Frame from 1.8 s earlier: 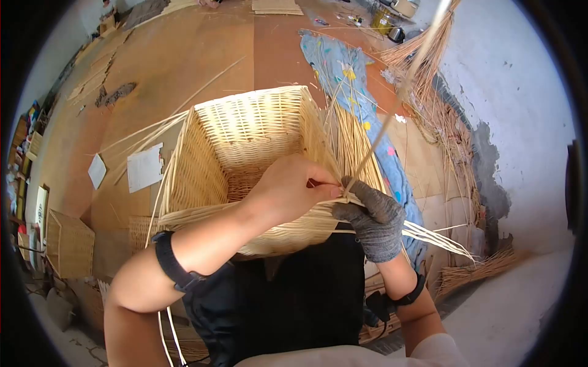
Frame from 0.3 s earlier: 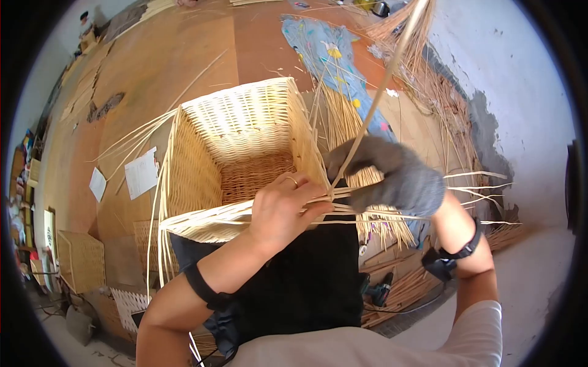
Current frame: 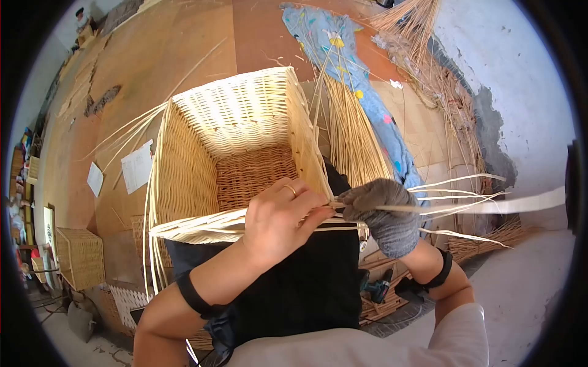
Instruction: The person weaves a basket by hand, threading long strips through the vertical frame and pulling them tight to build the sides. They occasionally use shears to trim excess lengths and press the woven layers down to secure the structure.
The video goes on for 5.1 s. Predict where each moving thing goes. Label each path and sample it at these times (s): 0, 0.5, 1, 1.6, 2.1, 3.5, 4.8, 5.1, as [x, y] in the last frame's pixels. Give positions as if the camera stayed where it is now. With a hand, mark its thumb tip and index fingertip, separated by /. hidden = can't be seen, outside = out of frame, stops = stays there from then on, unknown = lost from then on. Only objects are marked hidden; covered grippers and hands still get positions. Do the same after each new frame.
square wicker basket: [241, 158] [241, 152] [249, 166] [256, 175] [277, 163] [257, 166] [237, 171] [235, 172]
left hand: [325, 210]/[318, 202] [324, 208]/[320, 199] [230, 252]/[242, 241] [269, 165]/[289, 161] [312, 141]/[319, 132] [301, 156]/[297, 161] [295, 181]/[299, 182] [292, 182]/[294, 186]
right hand: [349, 207]/[346, 203] [319, 181]/[309, 153] [318, 214]/[314, 167] [314, 238]/[320, 189] [322, 235]/[328, 199] [312, 227]/[320, 188] [322, 141]/[303, 130] [320, 150]/[304, 139]

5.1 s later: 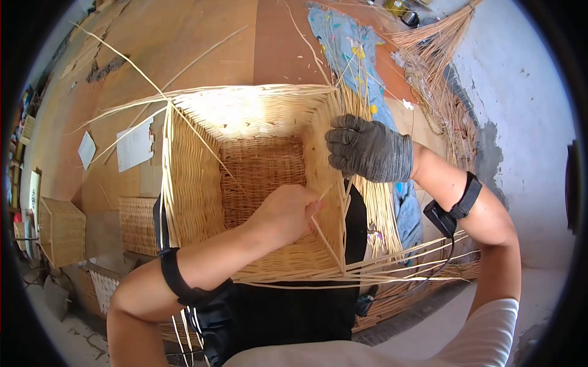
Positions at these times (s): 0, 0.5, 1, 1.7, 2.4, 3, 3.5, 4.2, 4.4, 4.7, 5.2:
square wicker basket: [255, 182] [256, 182] [261, 176] [284, 178] [300, 171] [288, 171] [265, 180] [307, 198] [300, 190] [281, 192] [260, 193]
left hand: [317, 204]/[316, 207] [318, 207]/[318, 213] [331, 196]/[327, 203] [324, 213]/[358, 194] [333, 239]/[349, 226] [343, 235]/[355, 221] [188, 226]/[183, 208] [341, 259]/[337, 251] [334, 254]/[331, 249] [346, 259]/[339, 254] [314, 276]/[300, 267]
right hand: [349, 174]/[335, 159] [346, 169]/[338, 161] [348, 167]/[341, 159] [333, 263]/[353, 239] [349, 252]/[345, 242] [333, 247]/[339, 238] [324, 235]/[335, 214] [390, 247]/[377, 251] [397, 244]/[384, 246] [366, 296]/[367, 286] [342, 225]/[347, 227]

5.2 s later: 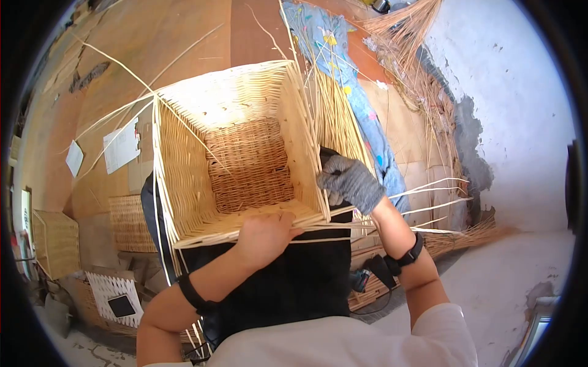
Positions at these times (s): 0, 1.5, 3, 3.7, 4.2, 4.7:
square wicker basket: [239, 156] [286, 136] [278, 150] [291, 141] [279, 136] [277, 132]
left hand: [298, 234]/[283, 226] [315, 126]/[316, 121] [315, 150]/[323, 139] [325, 158]/[321, 146] [309, 153]/[306, 150] [305, 152]/[306, 149]
right hand: [318, 178]/[324, 181] [321, 184]/[318, 156] [319, 184]/[318, 164] [321, 176]/[320, 175] [316, 183]/[319, 162] [306, 181]/[315, 162]

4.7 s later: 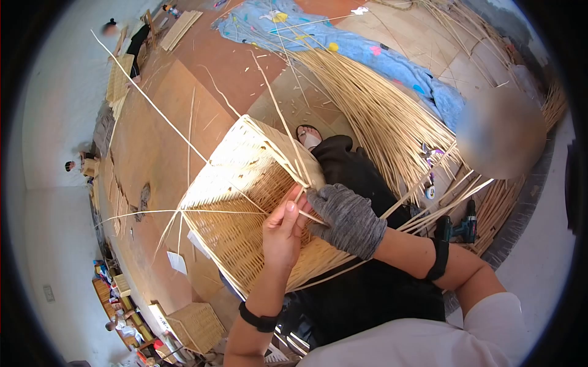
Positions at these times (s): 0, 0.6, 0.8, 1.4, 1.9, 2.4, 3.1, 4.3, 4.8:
square wicker basket: [255, 206] [252, 200] [250, 203] [248, 207] [250, 217] [260, 224] [263, 222] [261, 220] [265, 218]
left hand: [292, 202]/[299, 189] [316, 177]/[309, 173] [313, 180]/[306, 177] [316, 186]/[308, 174] [334, 283]/[324, 259] [358, 257]/[341, 243] [358, 256]/[347, 245] [292, 219]/[288, 184] [193, 189]/[173, 170]
right hand: [314, 224]/[312, 200] [326, 208]/[324, 193] [323, 197]/[330, 190] [327, 229]/[329, 195] [331, 245]/[323, 211] [408, 217]/[388, 207] [382, 207]/[384, 208] [335, 213]/[321, 186] [333, 215]/[313, 180]

